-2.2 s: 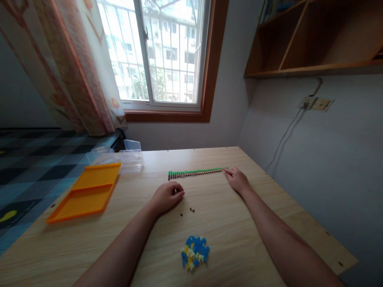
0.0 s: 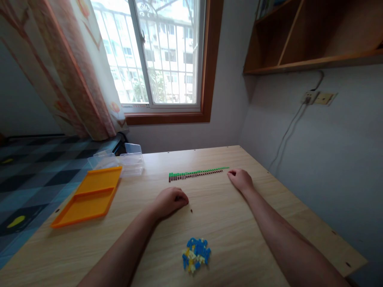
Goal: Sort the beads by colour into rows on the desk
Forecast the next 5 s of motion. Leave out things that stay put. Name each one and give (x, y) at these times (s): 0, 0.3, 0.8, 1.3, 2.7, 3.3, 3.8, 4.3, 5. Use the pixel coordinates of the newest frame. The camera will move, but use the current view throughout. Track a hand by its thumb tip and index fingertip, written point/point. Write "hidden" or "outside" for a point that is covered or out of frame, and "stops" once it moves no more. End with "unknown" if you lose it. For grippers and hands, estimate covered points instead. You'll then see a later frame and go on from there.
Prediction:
small brown bead: (191, 210) (191, 210) (191, 210) (191, 210) (191, 210) (191, 210) (191, 210) (192, 212) (196, 199)
right hand: (229, 174)/(228, 174) (232, 174)/(228, 173) (227, 175)/(224, 170) (227, 175)/(224, 170) (228, 173)/(224, 171) (227, 173)/(224, 170) (213, 186)/(209, 187) (195, 212)/(192, 215) (202, 200)/(195, 200)

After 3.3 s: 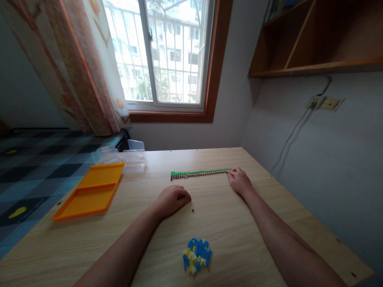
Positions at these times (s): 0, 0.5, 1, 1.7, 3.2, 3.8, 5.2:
small brown bead: (193, 210) (193, 210) (193, 212) (198, 198) (210, 190) (229, 174) (226, 171)
right hand: (229, 174)/(226, 171) (216, 187)/(211, 187) (196, 212)/(193, 215) (203, 200)/(196, 200) (212, 191)/(210, 193) (234, 175)/(229, 173) (228, 174)/(223, 169)

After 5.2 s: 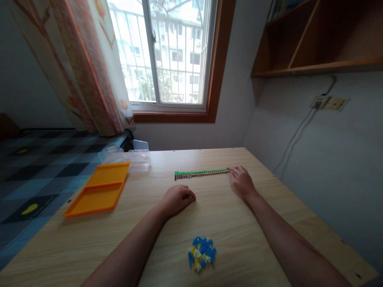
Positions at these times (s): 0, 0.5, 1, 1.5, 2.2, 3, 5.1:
small brown bead: hidden (196, 200) (220, 186) (233, 174) (232, 171) (232, 171) (234, 174)
left hand: (192, 199)/(195, 202) (190, 195)/(193, 195) stops
right hand: (232, 173)/(226, 169) (204, 203)/(197, 203) (223, 187)/(221, 188) (235, 174)/(233, 172) (234, 173)/(231, 171) (234, 172)/(232, 171) (202, 240)/(207, 231)

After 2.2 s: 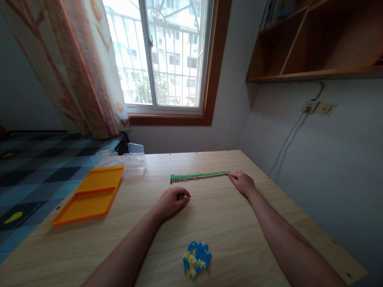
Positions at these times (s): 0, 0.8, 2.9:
right hand: (230, 176)/(227, 174) (230, 175)/(228, 174) (198, 245)/(203, 236)

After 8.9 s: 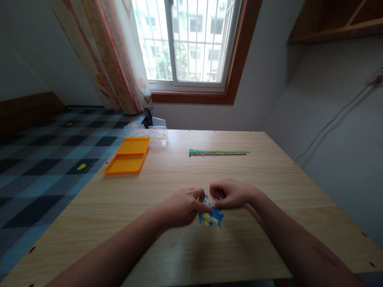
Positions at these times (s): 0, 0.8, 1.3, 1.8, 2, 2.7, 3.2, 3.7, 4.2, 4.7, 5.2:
left hand: (199, 210)/(213, 214) (193, 196)/(207, 200) (193, 201)/(206, 206) (196, 205)/(210, 209) (196, 201)/(209, 204) (196, 202)/(209, 203) (208, 217)/(218, 213) (206, 212)/(212, 208) (210, 220)/(220, 211) (206, 210)/(211, 202) (206, 213)/(214, 203)
right hand: (219, 207)/(218, 200) (212, 215)/(213, 202) (212, 201)/(217, 197) (217, 202)/(221, 197) (216, 201)/(221, 197) (213, 199)/(219, 196) (219, 202)/(221, 198) (214, 197)/(219, 196) (223, 204)/(226, 199) (216, 203)/(225, 200) (223, 208)/(227, 200)

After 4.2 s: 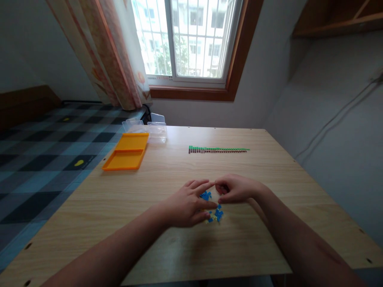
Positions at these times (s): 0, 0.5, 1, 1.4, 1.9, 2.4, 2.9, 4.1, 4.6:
left hand: (209, 217)/(219, 208) (205, 207)/(211, 199) (205, 210)/(213, 200) (204, 210)/(210, 206) (205, 217)/(209, 213) (206, 216)/(211, 210) (209, 224)/(216, 212) (204, 220)/(214, 216) (206, 216)/(215, 200)
right hand: (223, 201)/(225, 196) (216, 200)/(224, 197) (222, 205)/(226, 197) (214, 193)/(224, 192) (219, 212)/(229, 204) (223, 209)/(231, 200) (221, 203)/(232, 200) (221, 218)/(232, 210) (221, 207)/(232, 203)

